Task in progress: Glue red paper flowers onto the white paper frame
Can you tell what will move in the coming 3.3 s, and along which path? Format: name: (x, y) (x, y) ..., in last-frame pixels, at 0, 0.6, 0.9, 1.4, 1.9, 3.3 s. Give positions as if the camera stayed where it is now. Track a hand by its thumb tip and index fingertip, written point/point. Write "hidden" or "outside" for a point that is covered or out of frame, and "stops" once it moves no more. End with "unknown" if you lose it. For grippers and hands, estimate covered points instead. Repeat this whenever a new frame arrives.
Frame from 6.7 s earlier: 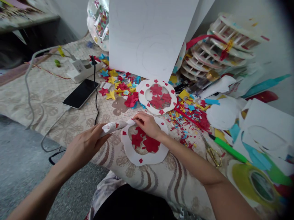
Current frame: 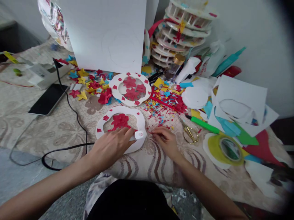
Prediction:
white hot glue gun: (138, 135) (136, 136) (136, 137) (135, 139) (135, 138) (45, 116)
small red paper flower: (149, 132) (144, 128) (144, 128) (144, 128) (144, 128) (142, 135)
left hand: (134, 142)/(130, 139) (131, 143)/(127, 141) (132, 144)/(127, 141) (130, 144)/(126, 142) (131, 144)/(128, 142) (57, 126)/(57, 129)
right hand: (155, 134)/(152, 133) (148, 130)/(145, 129) (148, 129)/(145, 128) (148, 129)/(145, 128) (148, 129)/(145, 128) (155, 142)/(147, 131)

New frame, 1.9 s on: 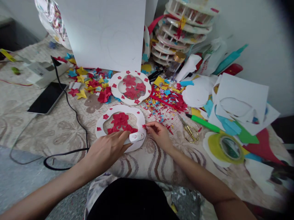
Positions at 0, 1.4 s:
white hot glue gun: (135, 137) (44, 115)
small red paper flower: (144, 126) (142, 134)
left hand: (130, 143)/(128, 140) (56, 124)/(56, 128)
right hand: (148, 128)/(145, 127) (155, 141)/(147, 130)

